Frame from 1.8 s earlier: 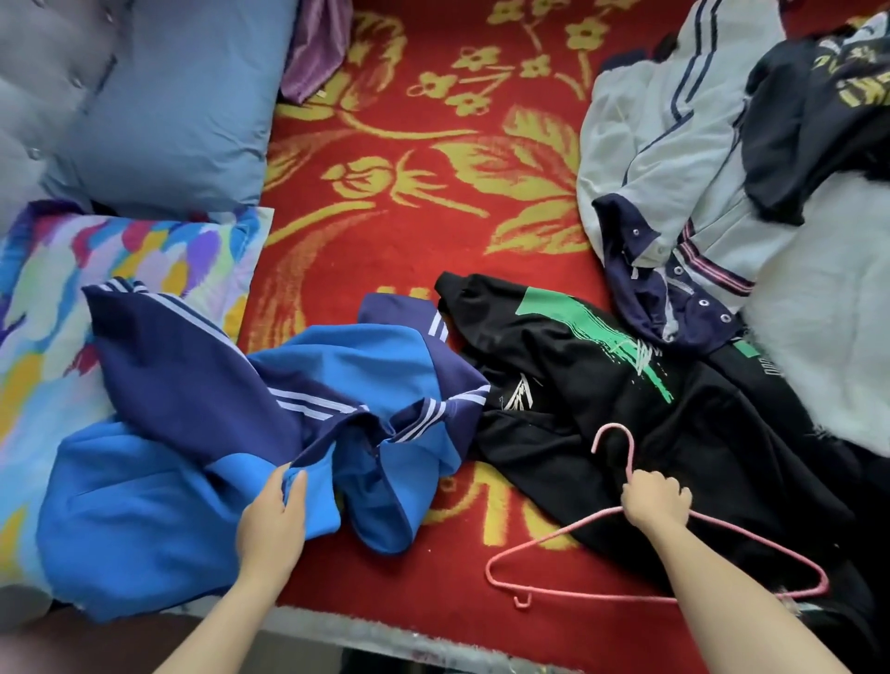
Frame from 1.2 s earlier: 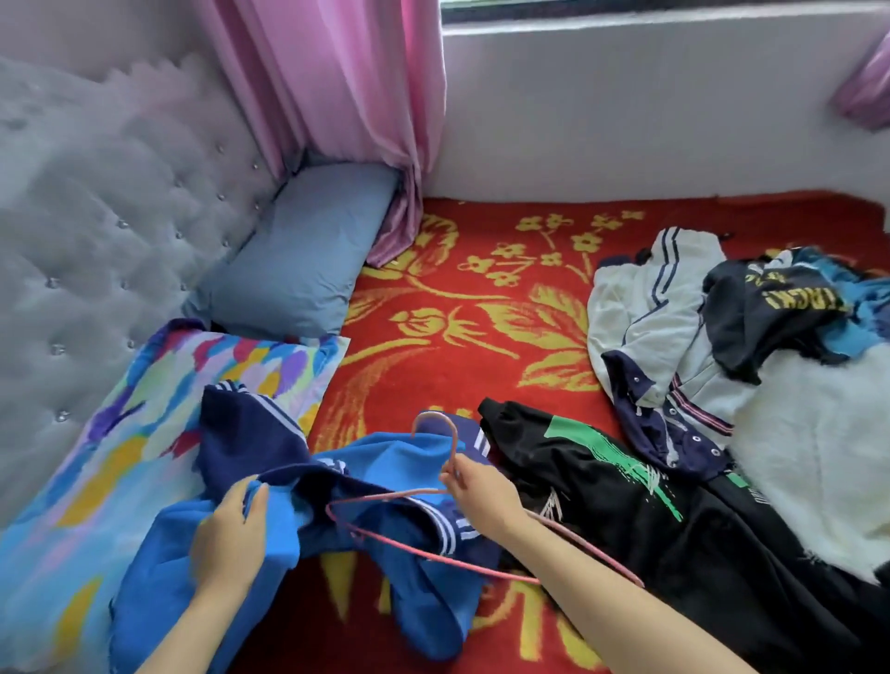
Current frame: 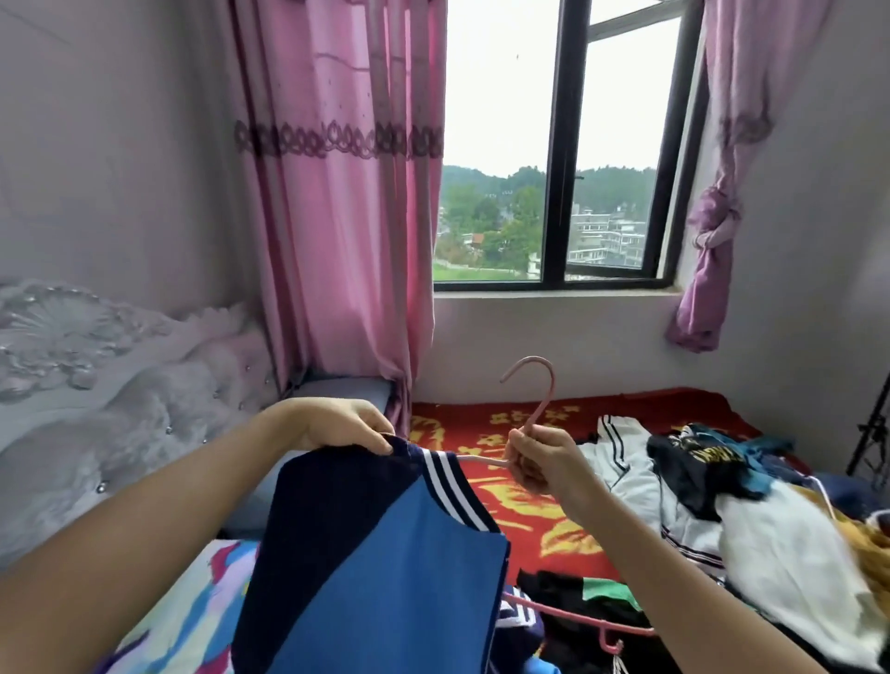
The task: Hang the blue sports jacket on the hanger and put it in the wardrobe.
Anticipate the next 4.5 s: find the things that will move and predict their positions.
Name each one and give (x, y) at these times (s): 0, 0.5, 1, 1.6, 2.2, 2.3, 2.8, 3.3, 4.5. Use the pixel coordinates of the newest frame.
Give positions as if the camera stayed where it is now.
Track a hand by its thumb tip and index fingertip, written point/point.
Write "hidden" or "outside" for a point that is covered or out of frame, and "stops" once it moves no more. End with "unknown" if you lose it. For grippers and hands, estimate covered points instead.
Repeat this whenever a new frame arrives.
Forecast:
blue sports jacket: (382, 570) (390, 546) (313, 498) (311, 489) (394, 512) (402, 499) (409, 468) (369, 486) hidden
pink hanger: (517, 479) (517, 449) (455, 309) (373, 246) (391, 337) (404, 330) (421, 295) (378, 306) hidden
left hand: (386, 456)/(378, 462) (392, 429)/(389, 425) (312, 295)/(319, 298) (216, 270)/(226, 278) (263, 366)/(261, 363) (287, 361)/(282, 361) (273, 335)/(263, 333) (238, 360)/(241, 362) unknown
right hand: (507, 432)/(509, 458) (513, 407)/(508, 436) (503, 482)/(500, 491) (498, 468)/(485, 431) (529, 304)/(532, 306) (514, 279)/(504, 285) (506, 328)/(537, 340) (477, 326)/(511, 330) unknown

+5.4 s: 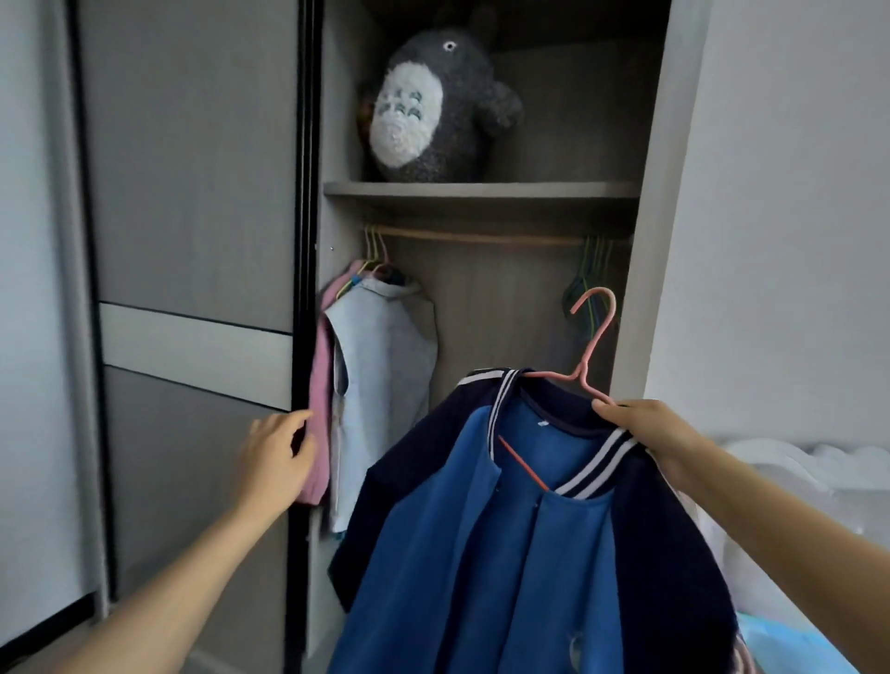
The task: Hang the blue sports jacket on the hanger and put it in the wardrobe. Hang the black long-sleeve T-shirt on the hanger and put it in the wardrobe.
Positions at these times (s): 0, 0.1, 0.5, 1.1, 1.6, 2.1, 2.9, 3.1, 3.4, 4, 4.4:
blue sports jacket: (528, 549) (522, 532) (481, 453) (440, 356) (403, 333) (388, 327) (386, 343) stops
pink hanger: (576, 382) (556, 372) (478, 340) (454, 277) (419, 259) (395, 250) (392, 264) stops
left hand: (302, 438)/(305, 418) (287, 445)/(290, 424) (243, 448)/(246, 433) (298, 350)/(297, 335) (315, 292)/(300, 269) (312, 297)/(298, 268) (308, 294)/(297, 267) (309, 295)/(297, 268) (325, 308)/(324, 284) (424, 370)/(427, 339) (427, 384)/(428, 353)
right hand: (588, 404)/(581, 420) (564, 390)/(559, 402) (475, 359)/(479, 375) (449, 286)/(451, 292) (417, 265)/(416, 272) (394, 253)/(397, 257) (378, 261)/(395, 276) (383, 260)/(400, 277) (462, 271)/(474, 277) (574, 319)/(594, 312) (599, 324)/(603, 316)

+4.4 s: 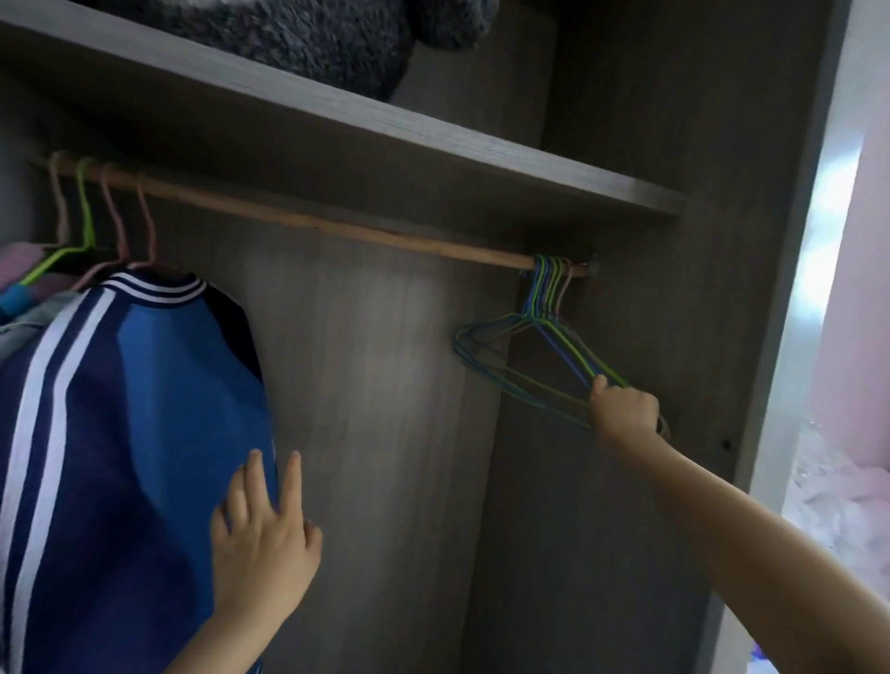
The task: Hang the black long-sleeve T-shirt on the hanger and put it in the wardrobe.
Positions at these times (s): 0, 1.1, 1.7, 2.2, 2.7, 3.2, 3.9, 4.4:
blue hanger: (534, 338) (449, 293) (624, 525) hidden hidden hidden hidden hidden
left hand: (295, 577)/(285, 489) (376, 448)/(330, 376) (509, 548)/(525, 485) unknown
right hand: (611, 402)/(603, 385) (554, 342)/(574, 355) outside unknown

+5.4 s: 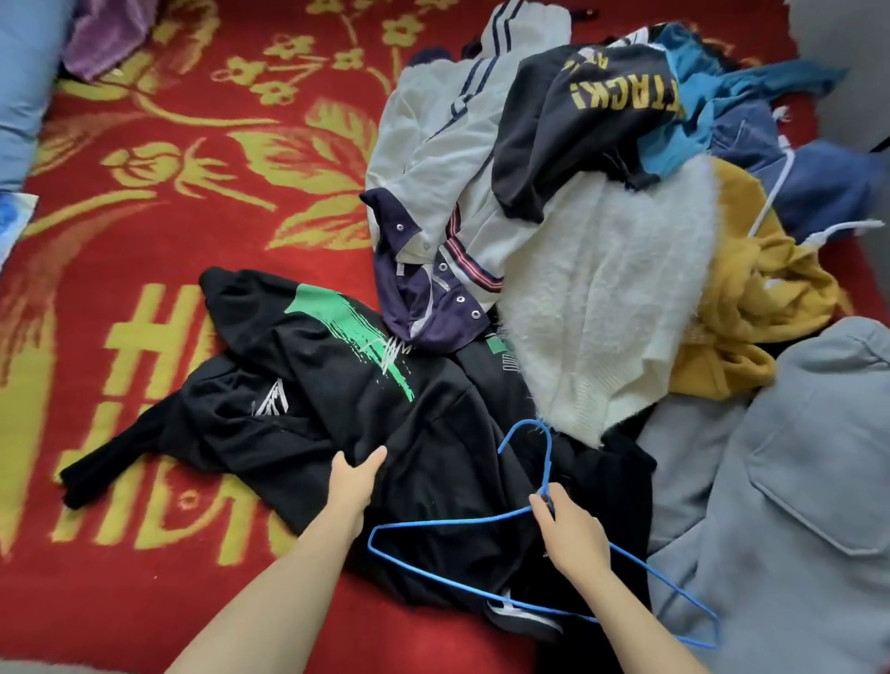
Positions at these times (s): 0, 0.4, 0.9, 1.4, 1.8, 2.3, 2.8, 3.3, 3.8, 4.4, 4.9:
black long-sleeve T-shirt: (355, 431) (358, 440) (280, 476) outside (26, 417) (174, 428) (226, 429) (226, 429) (224, 426) (47, 465) hidden
blue hanger: (540, 528) (534, 566) outside hidden hidden outside (491, 579) (431, 531) stops
left hand: (384, 450)/(346, 452) (341, 465)/(334, 465) (58, 436)/(67, 428) unknown
right hand: (533, 491)/(540, 505) (523, 523)/(545, 555) (494, 503)/(512, 551) unknown

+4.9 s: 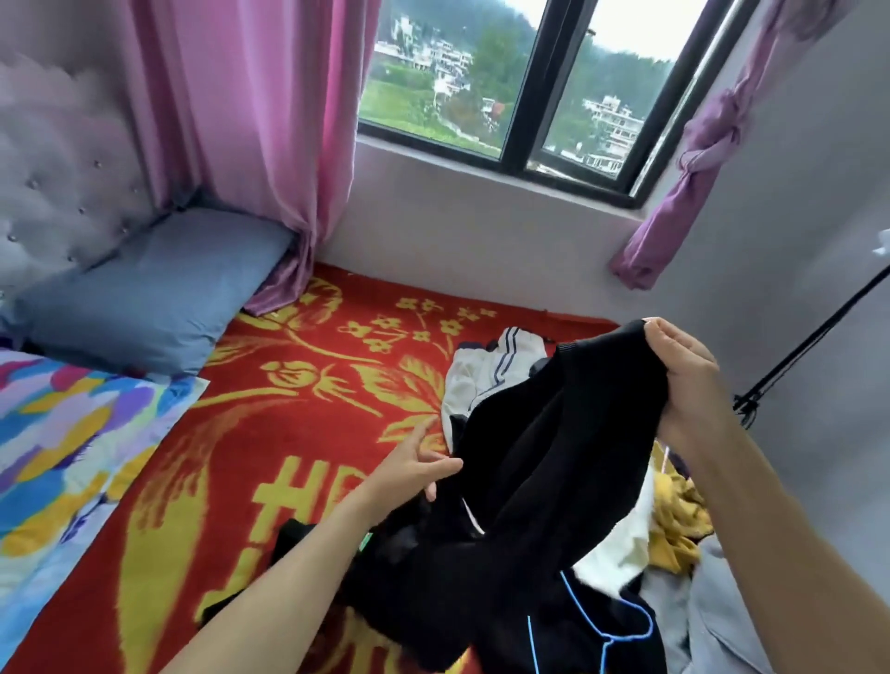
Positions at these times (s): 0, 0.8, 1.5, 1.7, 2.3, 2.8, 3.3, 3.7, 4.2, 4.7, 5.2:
black long-sleeve T-shirt: (528, 500) (455, 520) (411, 523) (418, 516) (401, 608) (308, 556) (351, 540) (402, 643) (399, 641) (391, 655) (399, 642)
blue hanger: (595, 639) (595, 639) (595, 639) (595, 639) (595, 639) (595, 639) (595, 639) (595, 639) (595, 639) (607, 615) (634, 551)
left hand: (462, 460)/(443, 411) (317, 359)/(308, 396) (198, 292)/(219, 298) (277, 325)/(274, 338) (395, 483)/(405, 488) (269, 379)/(340, 376) (125, 388)/(124, 415) (293, 614)/(288, 637) (386, 656)/(388, 659) (374, 667)/outside (379, 624)/(381, 631)
right hand: (632, 322)/(619, 335) (597, 389)/(592, 416) (501, 397)/(516, 405) (482, 348)/(491, 367) (394, 424)/(377, 440) (415, 531)/(413, 521) (502, 357)/(507, 337) (505, 566)/(504, 556) (560, 649)/(559, 654) (595, 621)/(579, 646) (571, 554)/(569, 575)

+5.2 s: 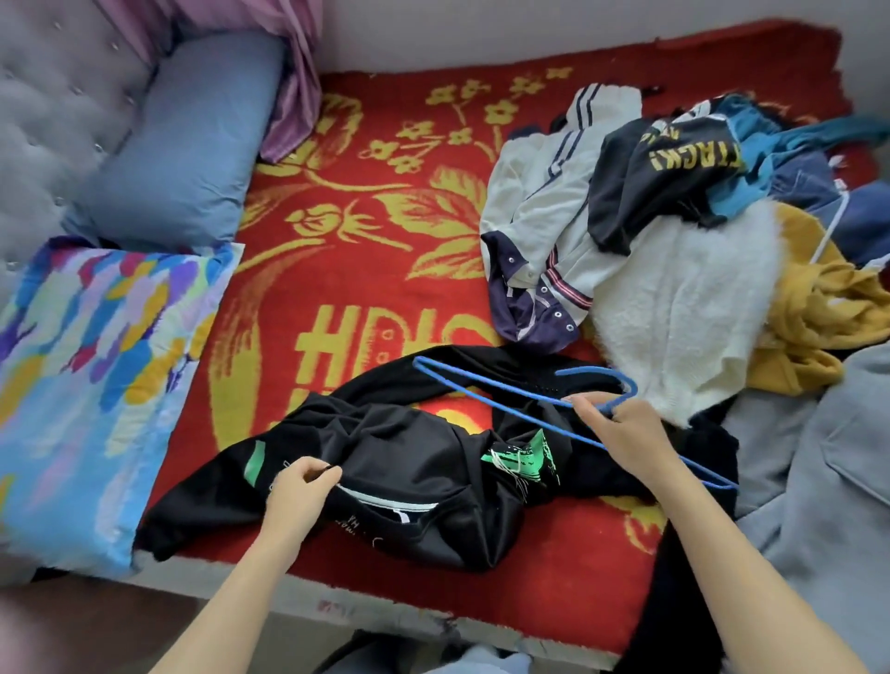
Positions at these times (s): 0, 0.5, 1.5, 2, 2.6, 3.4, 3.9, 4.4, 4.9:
black long-sleeve T-shirt: (375, 479) (341, 515) outside outside outside outside outside hidden hidden
blue hanger: (591, 417) (327, 634) outside outside outside outside hidden outside hidden
left hand: (340, 469)/(340, 475) (268, 439)/(281, 444) outside outside outside outside unknown
right hand: (572, 398)/(569, 421) (453, 425)/(466, 453) (506, 174)/(484, 180) (179, 281)/(200, 267) outside outside unknown

